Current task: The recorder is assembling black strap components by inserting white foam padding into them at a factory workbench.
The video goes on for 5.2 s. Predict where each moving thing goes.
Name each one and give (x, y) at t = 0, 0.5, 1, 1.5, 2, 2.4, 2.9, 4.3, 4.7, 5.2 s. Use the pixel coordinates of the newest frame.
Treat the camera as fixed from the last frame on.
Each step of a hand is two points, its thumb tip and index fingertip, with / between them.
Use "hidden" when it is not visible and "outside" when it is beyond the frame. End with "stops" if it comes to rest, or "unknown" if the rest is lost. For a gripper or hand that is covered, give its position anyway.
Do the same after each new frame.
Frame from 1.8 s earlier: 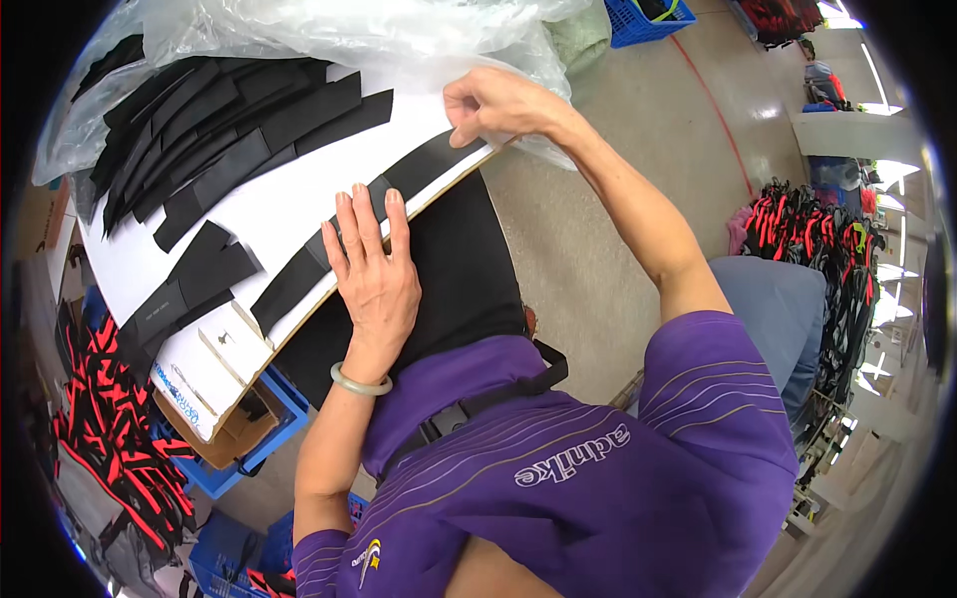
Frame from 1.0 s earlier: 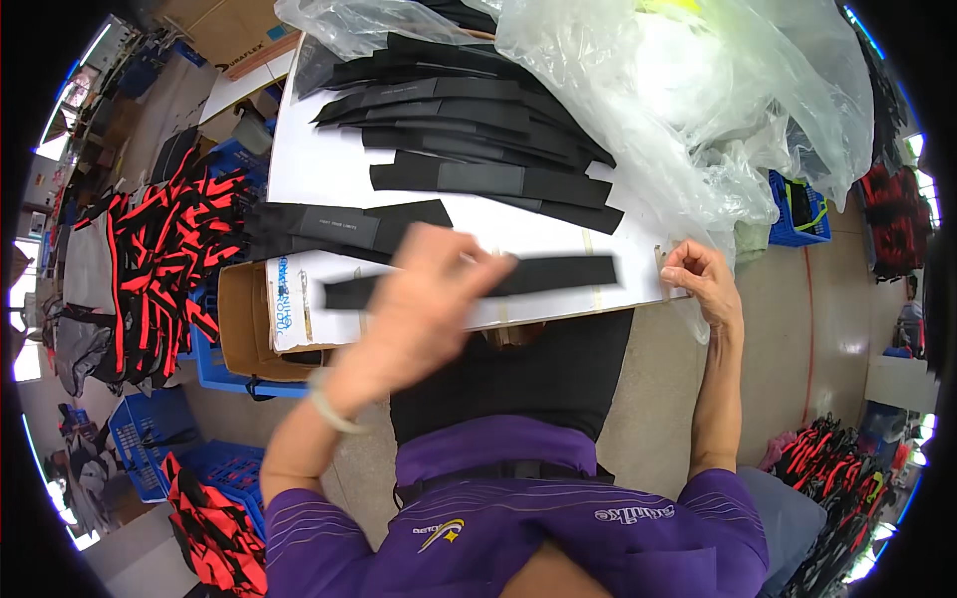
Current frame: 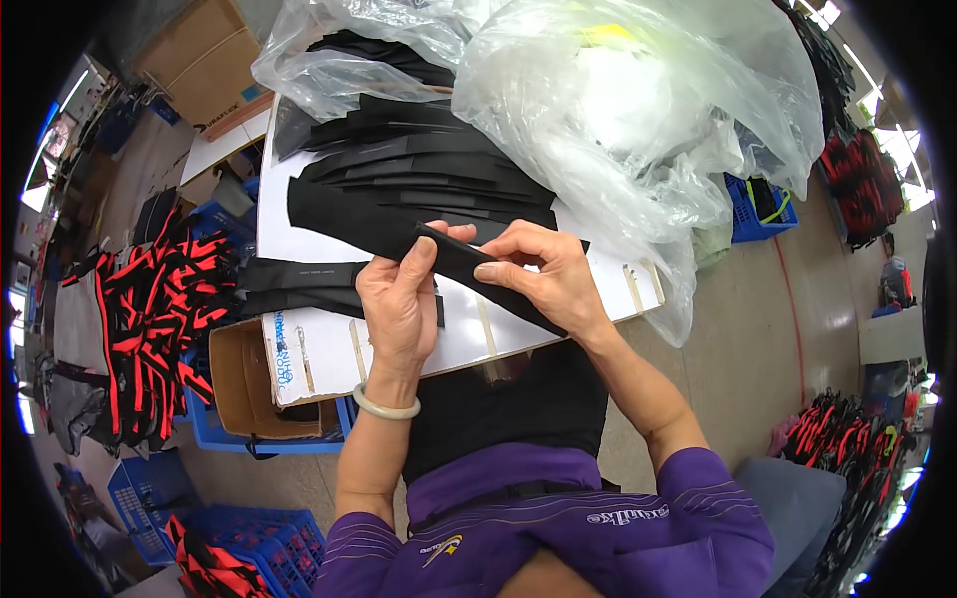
black strap with sleeve: (437, 248) (472, 259) (493, 228) (505, 215) (516, 218) (530, 226) (483, 271) (467, 283) (437, 289) (428, 299)
white foam pad: hidden hidden hidden hidden hidden hidden (613, 125) (518, 288) (519, 317) (497, 321)
left hand: (430, 242)/(443, 221) (442, 214)/(466, 214) (452, 186)/(476, 182) (467, 167)/(484, 158) (494, 199)/(483, 173) (505, 173)/(525, 207) (465, 218)/(475, 258) (524, 286)/(514, 287) (393, 228)/(419, 253) (376, 242)/(408, 264)
right hand: (482, 277)/(485, 259) (500, 291)/(507, 291) (526, 260)/(535, 241) (535, 254)/(548, 235) (551, 259)/(573, 224) (545, 265)/(559, 241) (596, 136)/(596, 132) (526, 317)/(536, 299) (523, 332)/(529, 317) (494, 326)/(516, 315)

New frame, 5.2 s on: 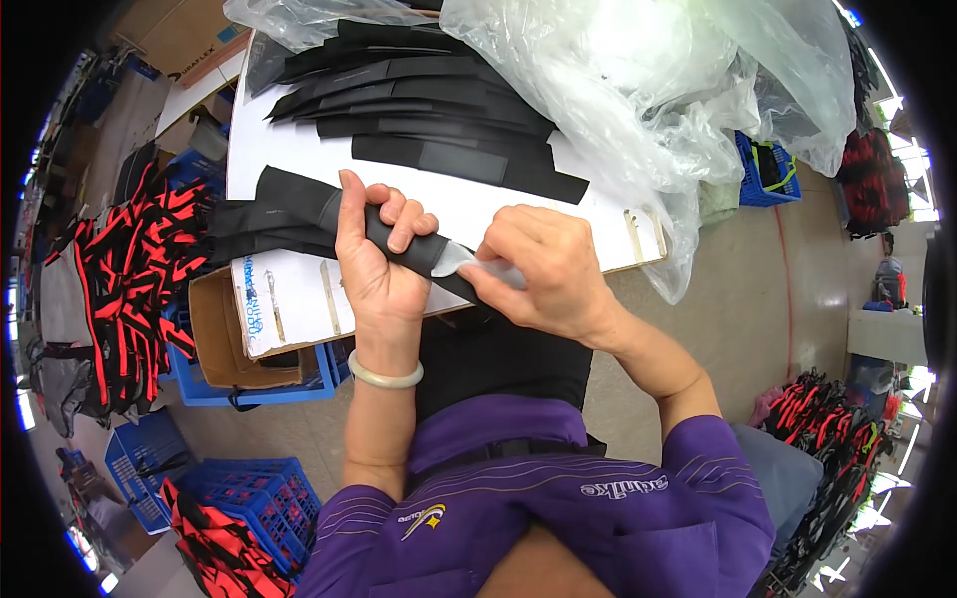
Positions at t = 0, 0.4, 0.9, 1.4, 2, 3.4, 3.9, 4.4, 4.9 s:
black strap with sleeve: (396, 239) (386, 239) (394, 236) (393, 237) (382, 235) (450, 243) (475, 231) (525, 249) (530, 254)
white foam pad: (476, 265) (457, 257) (441, 260) hidden hidden hidden hidden hidden hidden
left hand: (338, 176)/(375, 199) (328, 179)/(365, 202) (339, 176)/(373, 201) (343, 174)/(379, 198) (352, 178)/(383, 215) (403, 189)/(478, 236) (426, 205)/(484, 188) (511, 311)/(533, 262) (527, 298)/(541, 262)
right hand: (472, 270)/(498, 259) (478, 279)/(496, 259) (445, 279)/(462, 265) (441, 279)/(440, 254) (444, 319)/(448, 274) (499, 321)/(493, 289) (543, 251)/(542, 241) (572, 286)/(570, 254) (572, 291)/(573, 264)

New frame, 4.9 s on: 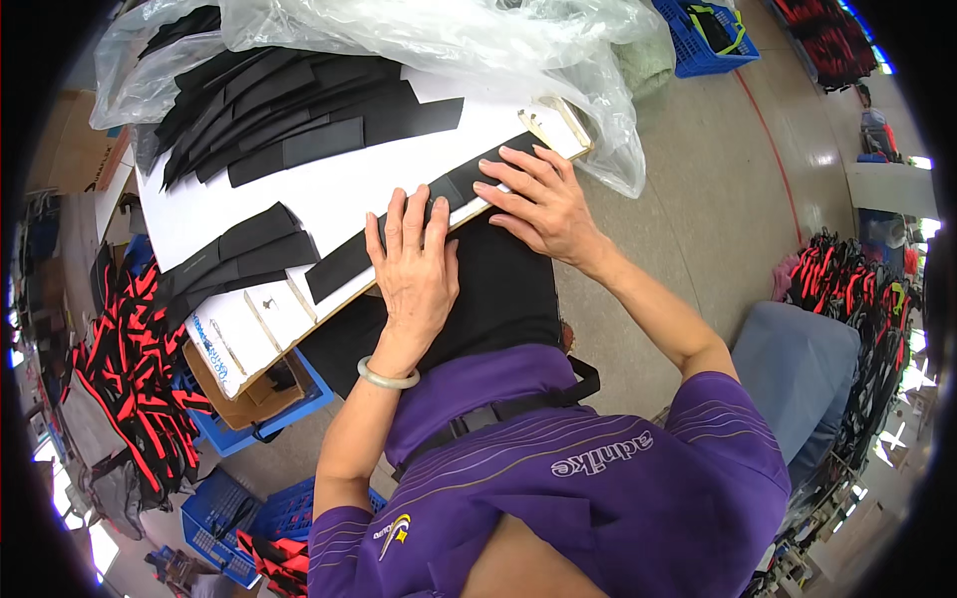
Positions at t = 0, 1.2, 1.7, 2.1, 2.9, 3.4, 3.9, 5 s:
black strap with sleeve: (434, 199) (422, 208) (425, 210) (423, 213) (424, 217) (423, 212) (278, 258) (184, 222)
left hand: (450, 245)/(446, 202) (459, 242)/(452, 193) (457, 243)/(453, 195) (459, 239)/(456, 199) (472, 234)/(467, 193) (474, 233)/(469, 190) (306, 268)/(302, 241) (229, 250)/(197, 247)
right hand: (498, 220)/(482, 192) (504, 209)/(486, 188) (501, 211)/(484, 189) (495, 210)/(489, 192) (347, 268)/(354, 254) (340, 268)/(346, 250) (452, 127)/(453, 135) (382, 152)/(389, 139)

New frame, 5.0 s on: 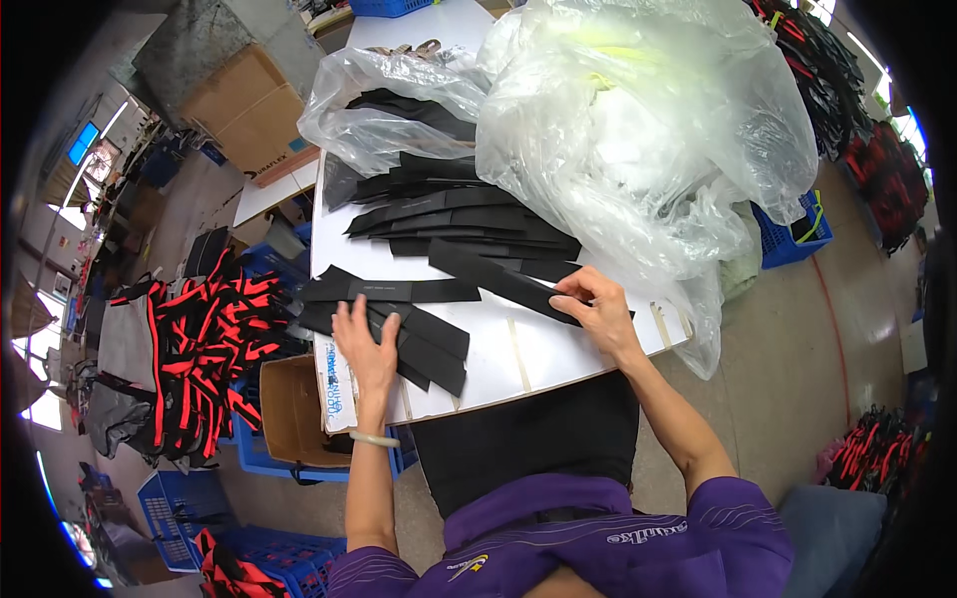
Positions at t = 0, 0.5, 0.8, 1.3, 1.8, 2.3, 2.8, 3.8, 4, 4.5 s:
black strap with sleeve: (520, 289) (495, 302) (501, 298) (514, 287) (529, 278) (497, 307) (485, 328) (490, 347) (478, 341) (465, 337)
white foam pad: hidden hidden hidden hidden hidden hidden (638, 144) (505, 328) (509, 323) (517, 358)
left hand: (392, 318)/(363, 299) (476, 293)/(480, 265) (491, 279)/(498, 261) (491, 243)/(524, 256) (506, 242)/(533, 257) (473, 258)/(492, 291) (475, 288)/(489, 312) (499, 325)/(491, 321) (471, 305)/(482, 312) (417, 291)/(447, 309)
right hand: (556, 303)/(562, 295) (528, 322)/(531, 317) (534, 328)/(540, 322) (548, 313)/(552, 306) (544, 319)/(558, 290) (607, 150)/(609, 145) (632, 155)/(634, 151) (514, 344)/(522, 326) (516, 336)/(522, 324) (517, 365)/(533, 355)

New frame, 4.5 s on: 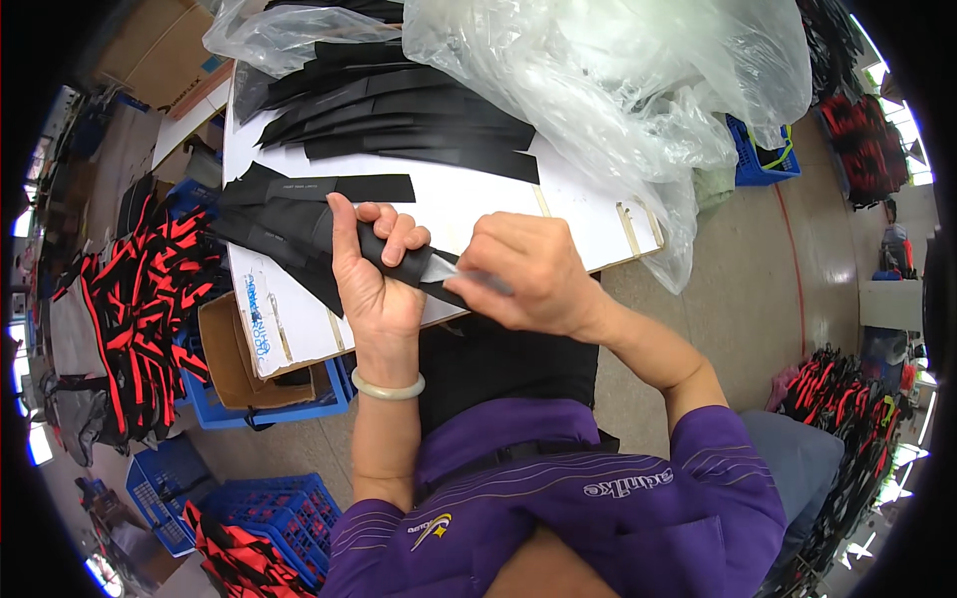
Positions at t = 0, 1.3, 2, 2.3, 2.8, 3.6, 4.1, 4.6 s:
black strap with sleeve: (389, 251) (389, 249) (454, 278) (468, 272) (460, 267) (425, 238) (446, 239) (448, 238)
white foam pad: (456, 274) hidden (447, 282) (463, 271) (428, 251) hidden hidden hidden
left hand: (324, 200)/(363, 218) (327, 201)/(365, 213) (506, 274)/(477, 286) (542, 273)/(505, 280) (464, 224)/(476, 253) (344, 185)/(403, 194) (372, 183)/(446, 173) (377, 183)/(445, 196)
right hand: (457, 282)/(476, 269) (441, 323)/(431, 275) (477, 321)/(482, 309) (474, 325)/(482, 307) (477, 313)/(486, 291) (526, 273)/(518, 243) (506, 261)/(501, 246) (508, 261)/(497, 244)

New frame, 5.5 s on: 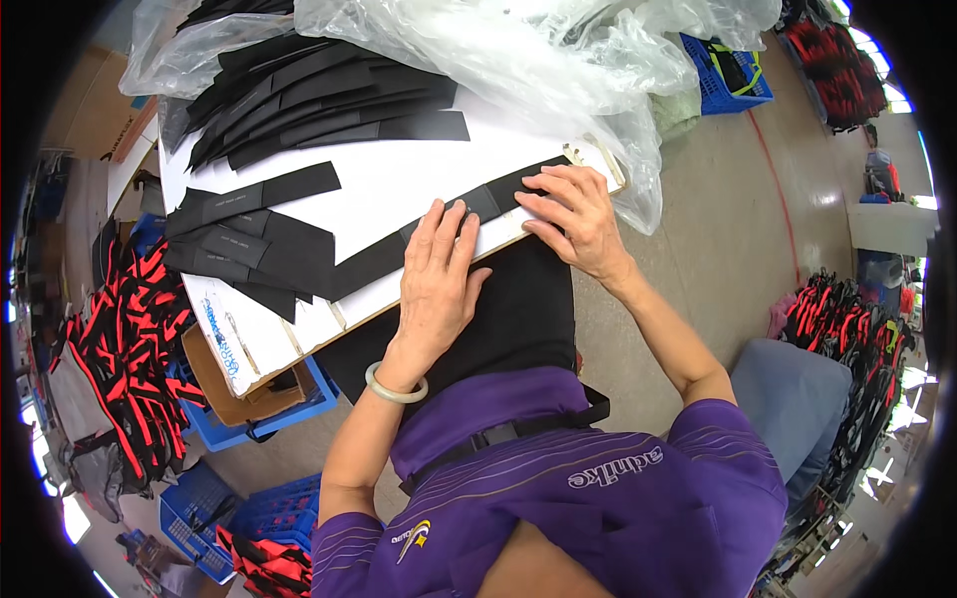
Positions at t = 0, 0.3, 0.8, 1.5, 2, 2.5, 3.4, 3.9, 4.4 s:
black strap with sleeve: (452, 218) (456, 223) (455, 227) (457, 231) (463, 234) (461, 232) (457, 233) (455, 236) (227, 205)
left hand: (481, 272)/(477, 220) (486, 269)/(488, 220) (493, 269)/(495, 222) (492, 267)/(496, 222) (498, 263)/(495, 224) (506, 267)/(503, 226) (514, 261)/(506, 224) (488, 257)/(492, 223) (233, 238)/(236, 220)
right hand: (531, 224)/(527, 203) (534, 229)/(530, 206) (535, 228)/(530, 210) (538, 228)/(532, 212) (476, 231)/(474, 217) (319, 265)/(299, 261) (352, 294)/(353, 284) (329, 276)/(330, 262) (536, 133)/(533, 133)

